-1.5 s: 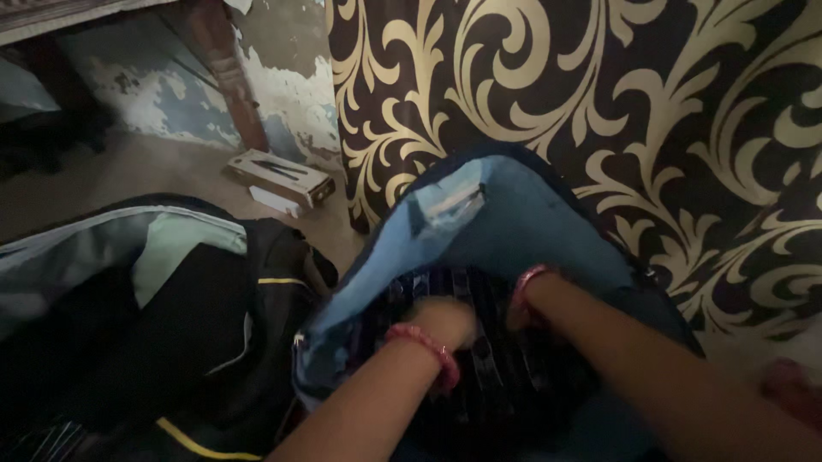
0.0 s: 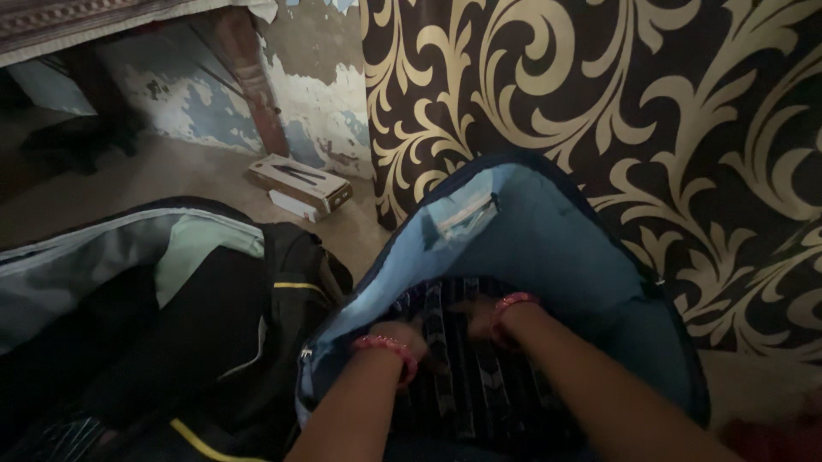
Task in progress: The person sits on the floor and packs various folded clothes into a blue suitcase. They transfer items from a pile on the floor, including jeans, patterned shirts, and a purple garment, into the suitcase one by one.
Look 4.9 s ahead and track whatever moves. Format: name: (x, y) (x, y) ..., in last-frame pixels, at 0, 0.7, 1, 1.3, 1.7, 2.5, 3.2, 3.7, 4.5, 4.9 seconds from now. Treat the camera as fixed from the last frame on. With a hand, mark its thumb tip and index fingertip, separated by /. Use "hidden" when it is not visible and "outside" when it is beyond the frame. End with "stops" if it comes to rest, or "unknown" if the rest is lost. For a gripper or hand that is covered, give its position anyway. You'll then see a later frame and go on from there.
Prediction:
navy patterned garment: (469, 359) (459, 362) (475, 364) (395, 350) (395, 350) (395, 350) (395, 350) (395, 350) hidden hidden
black crumpled garment: (77, 340) (77, 340) (77, 340) (77, 340) (77, 340) (77, 340) (77, 340) (77, 340) (42, 351) (24, 351)
left hand: (402, 372)/(415, 337) (404, 397)/(402, 381) (437, 371)/(432, 358) (466, 321)/(447, 297) (415, 224)/(401, 213) (61, 171)/(91, 162) (29, 333)/(52, 323) (21, 379)/(22, 381) outside outside
right hand: (465, 335)/(448, 311) (468, 371)/(458, 350) (487, 363)/(481, 346) (466, 330)/(459, 310) (411, 255)/(420, 244) (100, 218)/(108, 210) (92, 303)/(102, 302) (125, 335)/(122, 314) (62, 382)/(32, 367) (64, 371)/(14, 367)

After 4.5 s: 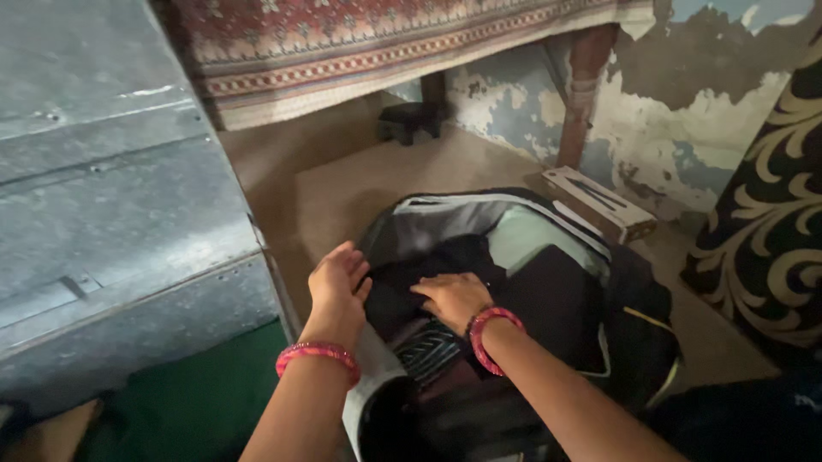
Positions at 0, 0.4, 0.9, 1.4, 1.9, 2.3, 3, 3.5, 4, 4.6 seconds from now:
black crumpled garment: (424, 280) (424, 277) (421, 260) (479, 258) (567, 247) (607, 243) (513, 148) (574, 294) (558, 314) (580, 306)
left hand: (344, 249)/(349, 244) (355, 251)/(359, 244) (398, 298)/(377, 231) (450, 288)/(399, 199) (493, 323)/(464, 214) (514, 309)/(514, 267) (340, 146)/(344, 109) (479, 247)/(478, 248) (437, 301)/(449, 274) (472, 360)/(440, 365)
right hand: (429, 310)/(414, 289) (432, 303)/(407, 284) (465, 252)/(458, 227) (535, 189)/(519, 152) (689, 113)/(664, 58) (763, 93)/(748, 23) (734, 1)/outside (684, 229)/(701, 230) (696, 250)/(717, 248) (740, 246)/(768, 271)

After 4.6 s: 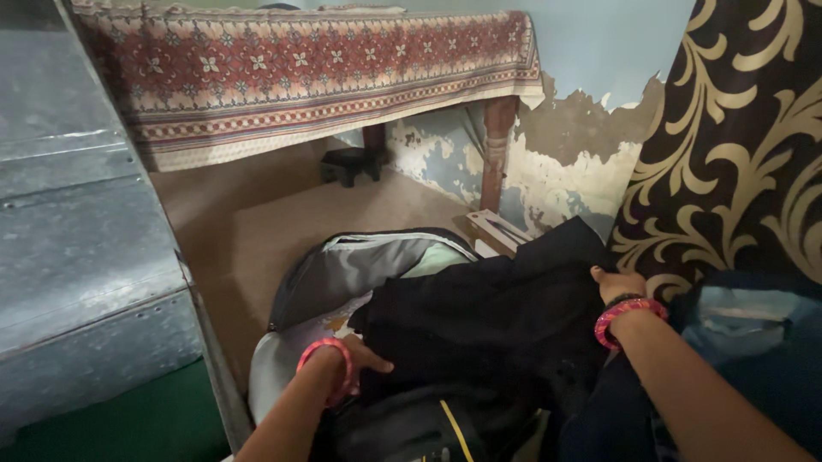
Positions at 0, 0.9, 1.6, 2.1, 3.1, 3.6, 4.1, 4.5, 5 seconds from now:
black crumpled garment: (482, 321) (493, 323) (514, 322) (491, 316) (424, 317) (422, 316) (432, 288) (466, 250) (387, 326)
left hand: (388, 371)/(360, 379) (371, 313)/(380, 310) (425, 308)/(424, 293) (378, 235)/(387, 230) (375, 304)/(375, 289) (373, 311)/(359, 296) (370, 273)/(371, 271) (353, 264)/(371, 269) (346, 301)/(355, 327)
right hand: (595, 267)/(617, 286) (605, 290)/(615, 304) (624, 302)/(617, 309) (566, 253)/(566, 241) (489, 280)/(492, 277) (460, 285)/(455, 298) (459, 262)/(462, 245) (470, 234)/(485, 204) (415, 301)/(419, 294)

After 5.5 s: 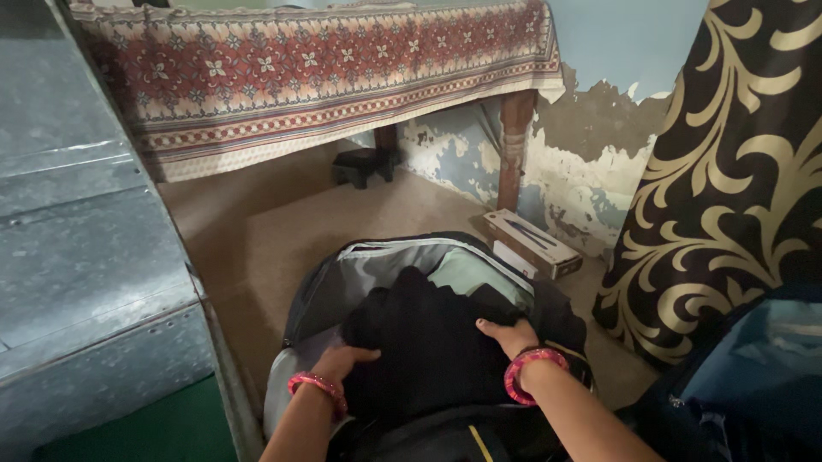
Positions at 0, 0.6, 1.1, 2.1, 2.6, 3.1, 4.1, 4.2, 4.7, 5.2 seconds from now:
black crumpled garment: (421, 346) (416, 329) (511, 271) outside (770, 438) outside outside outside outside outside
left hand: (375, 351)/(357, 354) (393, 337)/(378, 300) (489, 284)/(469, 215) outside/(780, 336) (756, 433)/(709, 393) (795, 404)/(765, 384) (688, 381)/(655, 375) (689, 379)/(660, 391) (716, 386)/(709, 366) (745, 407)/(738, 364)
right hand: (480, 319)/(507, 323) (459, 338)/(479, 320) (560, 280)/(604, 226) outside outside outside/(751, 404) outside/(674, 436) outside outside outside/(636, 460)

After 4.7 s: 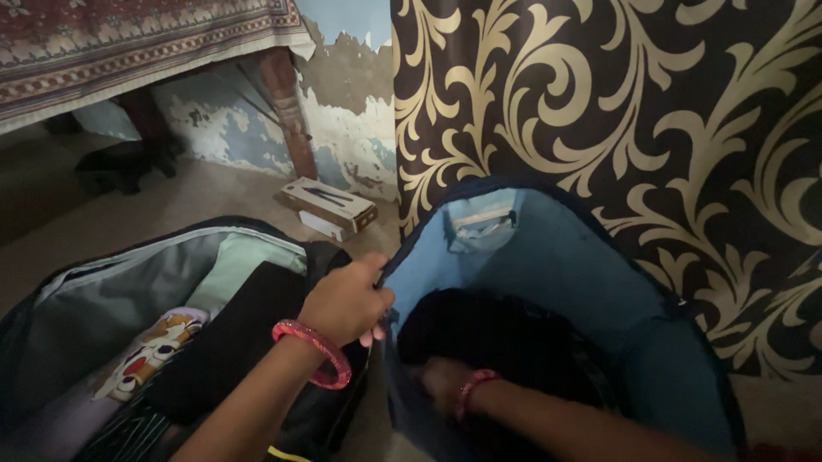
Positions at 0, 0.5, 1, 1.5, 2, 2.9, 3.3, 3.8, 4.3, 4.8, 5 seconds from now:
black crumpled garment: (495, 353) (495, 359) (501, 367) (498, 352) (463, 340) stops
dark charcoal folded garment: (238, 336) (238, 336) (238, 336) (238, 336) (238, 336) (238, 336) (213, 352) (204, 339) (210, 333) (183, 346) (215, 341)
left hand: (387, 294)/(394, 277) (404, 304)/(410, 269) (392, 298)/(398, 268) (388, 288)/(382, 269) (268, 258)/(281, 257) (173, 345)/(169, 346) (188, 371)/(174, 372) (201, 353)/(174, 351) (214, 353)/(196, 326) (272, 381)/(257, 354) (218, 333)/(220, 335)
right hand: (434, 403)/(399, 377) (418, 395)/(407, 369) (432, 379)/(421, 364) (428, 385)/(422, 380) (440, 276)/(433, 263) (167, 213)/(164, 219) (214, 309)/(211, 310) (244, 369)/(246, 359) (267, 323)/(274, 294) (299, 329)/(265, 323) (301, 326)/(267, 322)

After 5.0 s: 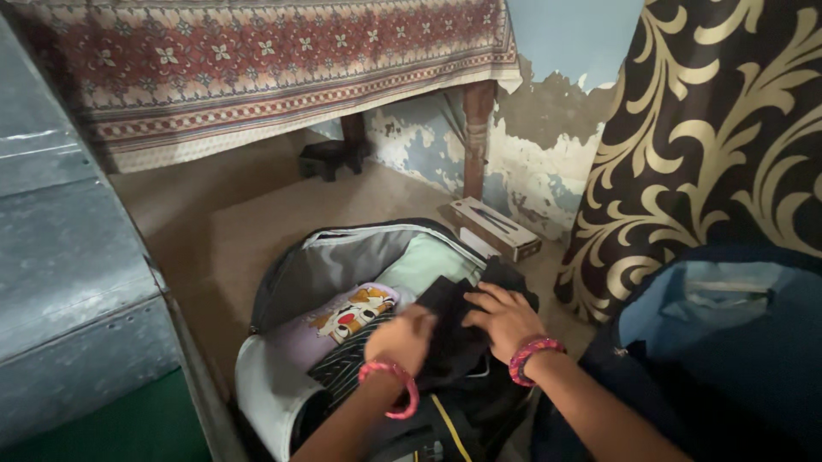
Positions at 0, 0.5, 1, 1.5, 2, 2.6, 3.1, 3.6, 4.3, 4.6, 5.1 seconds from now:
dark charcoal folded garment: (447, 327) (424, 327) (435, 320) (478, 297) (481, 333) (458, 309) (415, 366) (422, 344) (555, 218) (674, 215) (818, 277)
left hand: (428, 320)/(423, 321) (355, 315)/(367, 343) (412, 326)/(390, 318) (444, 291)/(456, 278) (472, 318)/(468, 316) (372, 274)/(391, 282) (375, 310)/(397, 328) (395, 335)/(372, 302) (485, 216)/(466, 143) (628, 216)/(606, 124) (801, 259)/(774, 182)
right hand: (496, 337)/(467, 323) (457, 362)/(452, 348) (469, 348)/(455, 312) (522, 277)/(495, 294) (495, 316)/(543, 314) (466, 287)/(490, 240) (429, 412)/(400, 381) (459, 337)/(459, 316) (609, 214)/(589, 194) (738, 224)/(684, 208) outside

